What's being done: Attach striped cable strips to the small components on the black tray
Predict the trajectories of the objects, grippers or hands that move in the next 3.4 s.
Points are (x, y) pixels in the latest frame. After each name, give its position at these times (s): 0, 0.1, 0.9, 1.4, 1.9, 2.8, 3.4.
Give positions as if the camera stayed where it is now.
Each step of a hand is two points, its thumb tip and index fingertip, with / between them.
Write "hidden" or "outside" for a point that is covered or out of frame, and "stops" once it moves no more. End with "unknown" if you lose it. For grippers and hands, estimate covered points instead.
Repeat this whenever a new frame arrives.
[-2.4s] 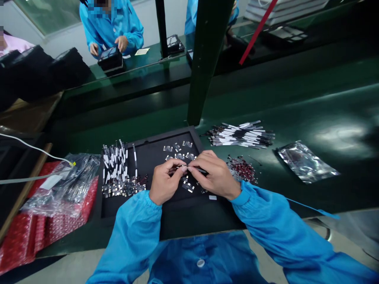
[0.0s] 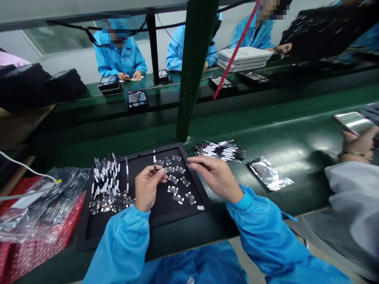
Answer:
small dark circuit board: (160, 170) (162, 172) (170, 175) (171, 176) (171, 177) (172, 182) (158, 184)
black and white striped cable strip: (155, 157) (155, 159) (159, 162) (162, 162) (163, 163) (167, 164) (154, 164)
tiny red wired part: (188, 163) (180, 162) (174, 174) (174, 176) (174, 176) (176, 182) hidden
left hand: (165, 169)/(162, 168) (167, 170)/(163, 169) (173, 175)/(170, 173) (174, 176)/(170, 174) (174, 177)/(170, 174) (177, 182)/(172, 170) (161, 184)/(156, 172)
right hand: (193, 164)/(188, 160) (185, 164)/(180, 163) (178, 175)/(177, 178) (177, 176)/(176, 178) (177, 177)/(176, 180) (177, 182)/(177, 185) (178, 172)/(175, 168)

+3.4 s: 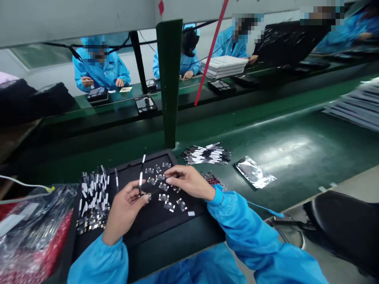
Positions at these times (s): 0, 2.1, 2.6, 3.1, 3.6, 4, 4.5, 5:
bundle of striped cables with attached boards: (94, 202) hidden hidden (102, 209) (93, 212) (90, 216) (89, 212) (92, 211)
right hand: (165, 181)/(162, 177) (158, 191)/(158, 186) (161, 190)/(160, 183) (165, 189)/(163, 190) (143, 207)/(141, 200) (88, 209)/(94, 197) (78, 201)/(84, 196) (75, 199)/(81, 195)

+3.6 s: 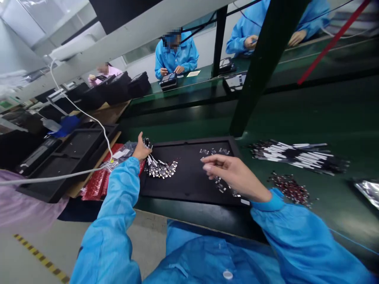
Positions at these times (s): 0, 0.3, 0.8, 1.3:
left hand: (152, 151)/(141, 132) (153, 151)/(145, 133) (149, 144)/(142, 136) (144, 148)/(147, 147)
right hand: (204, 166)/(201, 163) (155, 158)/(159, 152) (147, 153)/(151, 151) (147, 151)/(149, 150)

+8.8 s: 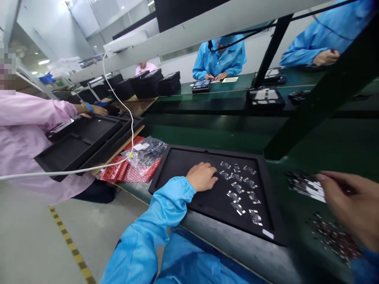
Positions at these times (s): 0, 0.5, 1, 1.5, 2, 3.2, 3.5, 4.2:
left hand: (216, 178)/(215, 174) (228, 168)/(227, 166) (224, 160)/(228, 158) (224, 158)/(226, 157) (223, 158)/(225, 157) (223, 157)/(225, 154) (221, 157)/(224, 156) (218, 156)/(223, 156)

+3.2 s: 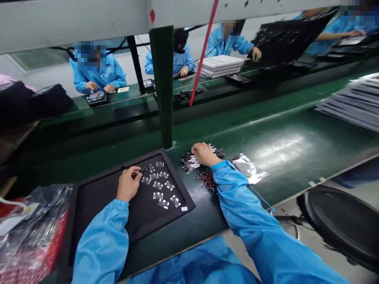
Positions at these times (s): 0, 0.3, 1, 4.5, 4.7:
black and white striped cable strip: hidden hidden (212, 135) hidden (167, 191)
left hand: (140, 173)/(141, 169) (138, 174)/(141, 171) (135, 175)/(139, 173) (135, 220)/(136, 206) (154, 206)/(150, 181)
right hand: (194, 151)/(192, 152) (193, 152)/(191, 154) (211, 137)/(209, 133) unknown

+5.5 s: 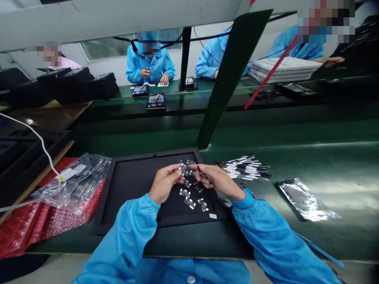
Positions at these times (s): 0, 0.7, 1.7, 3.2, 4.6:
black and white striped cable strip: (200, 171) (198, 173) (201, 178) stops
small dark circuit board: (184, 170) (185, 170) (187, 177) stops
left hand: (185, 171)/(185, 165) (185, 173)/(186, 165) (190, 177)/(190, 175) stops
right hand: (197, 166)/(189, 169) (195, 171)/(196, 175) (193, 176)/(193, 179) stops

